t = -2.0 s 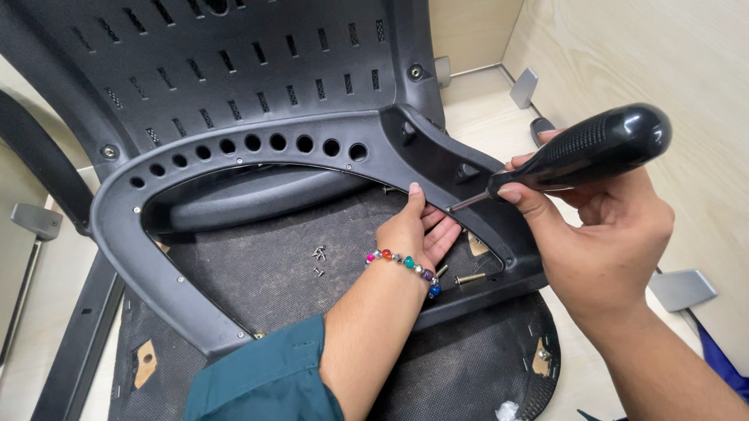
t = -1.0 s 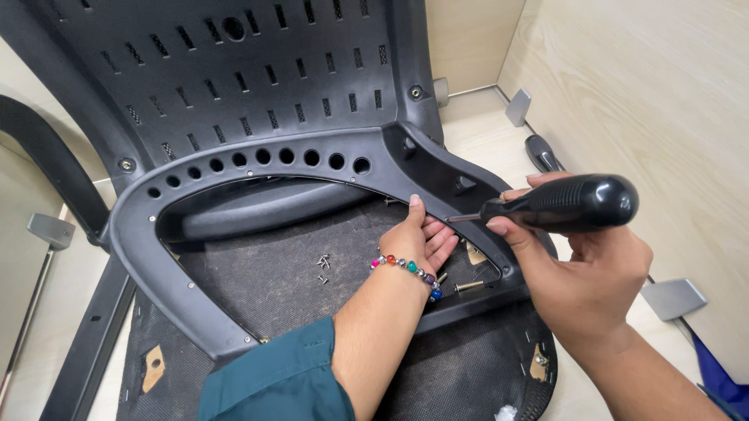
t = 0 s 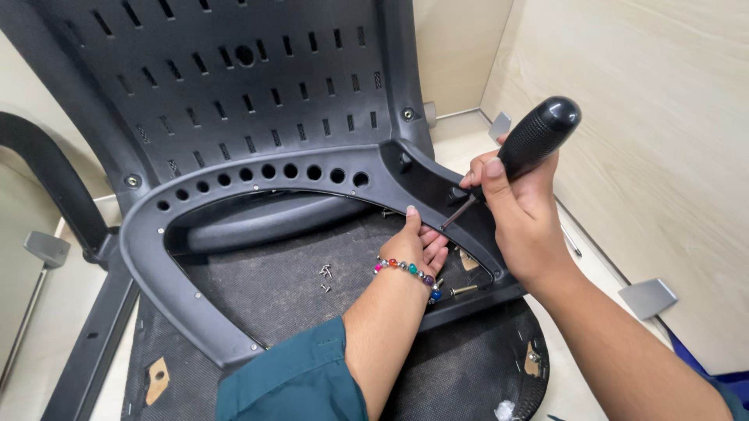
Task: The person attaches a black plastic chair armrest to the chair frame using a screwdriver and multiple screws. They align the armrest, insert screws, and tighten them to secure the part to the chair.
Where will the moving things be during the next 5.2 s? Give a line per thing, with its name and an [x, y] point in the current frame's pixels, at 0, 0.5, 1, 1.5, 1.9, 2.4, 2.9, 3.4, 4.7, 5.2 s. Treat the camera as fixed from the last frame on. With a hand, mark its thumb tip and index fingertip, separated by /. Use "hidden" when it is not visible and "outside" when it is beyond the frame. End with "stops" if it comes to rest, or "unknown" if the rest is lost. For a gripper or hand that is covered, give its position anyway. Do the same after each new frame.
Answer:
large black-handled screwdriver: [515, 158] [475, 160] [514, 153] [525, 150] [529, 158] [523, 152] [547, 145] [545, 167] [525, 159] [535, 170]
small silver screw: [444, 228] [438, 223] [453, 213] [489, 215] [495, 209] [502, 201] [500, 202] [485, 211] [483, 207] [485, 202]
left hand: [412, 208]/[429, 225] [409, 207]/[431, 224] [412, 208]/[431, 225] [413, 209]/[428, 226] [440, 221]/[431, 229] [439, 222]/[434, 229] [441, 222]/[436, 229] [422, 207]/[432, 227] [418, 204]/[432, 225] [417, 203]/[433, 225]
right hand: [486, 164]/[502, 138] [461, 181]/[505, 104] [520, 127]/[552, 100] [541, 142]/[535, 105] [521, 159]/[529, 128] [535, 144]/[522, 133] [547, 133]/[556, 98] [551, 130]/[550, 115] [538, 131]/[538, 127] [564, 117]/[539, 131]

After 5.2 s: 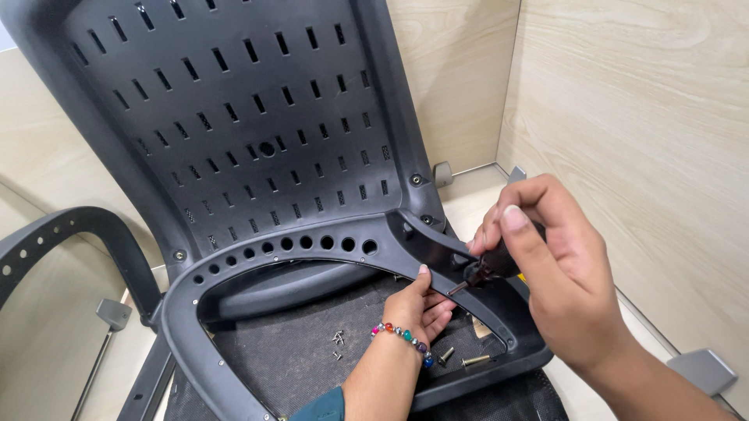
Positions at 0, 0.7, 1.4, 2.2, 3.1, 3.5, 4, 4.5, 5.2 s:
large black-handled screwdriver: [494, 262] [478, 250] [484, 255] [474, 255] [466, 253] [451, 250] [472, 255] [460, 252] [461, 255]
right hand: [512, 215]/[496, 223] [472, 261]/[463, 223] [469, 249]/[459, 237] [455, 251]/[453, 216] [453, 263]/[447, 223] [475, 249]/[439, 222] [449, 260]/[455, 234] [475, 251]/[453, 235] [450, 268]/[441, 227]

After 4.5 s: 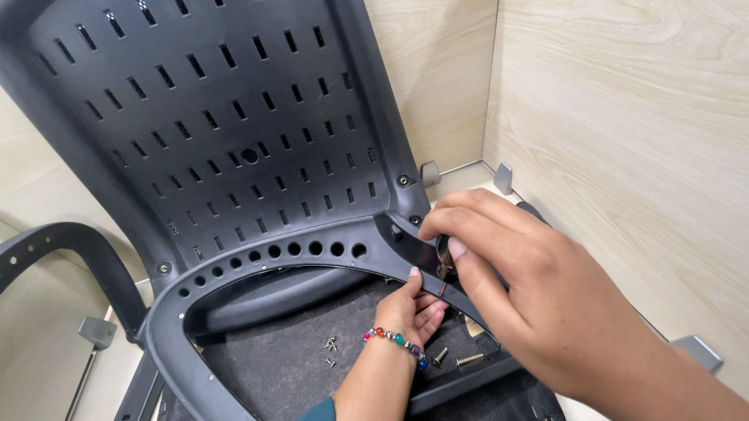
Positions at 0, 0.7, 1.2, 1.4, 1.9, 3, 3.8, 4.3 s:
large black-handled screwdriver: [446, 254] [448, 256] [462, 262] [460, 256] [447, 249] [513, 276] [591, 305] [542, 323]
left hand: [415, 268]/[431, 287] [414, 269]/[434, 283] [413, 269]/[430, 286] [413, 269]/[431, 286] [425, 271]/[433, 288] [438, 284]/[435, 289] [442, 286]/[404, 275] [446, 287]/[408, 278]
right hand: [461, 252]/[439, 236] [437, 269]/[427, 230] [443, 263]/[444, 254] [442, 266]/[441, 230] [460, 247]/[429, 222] [449, 274]/[457, 291] [544, 241]/[501, 257] [487, 282]/[467, 284]

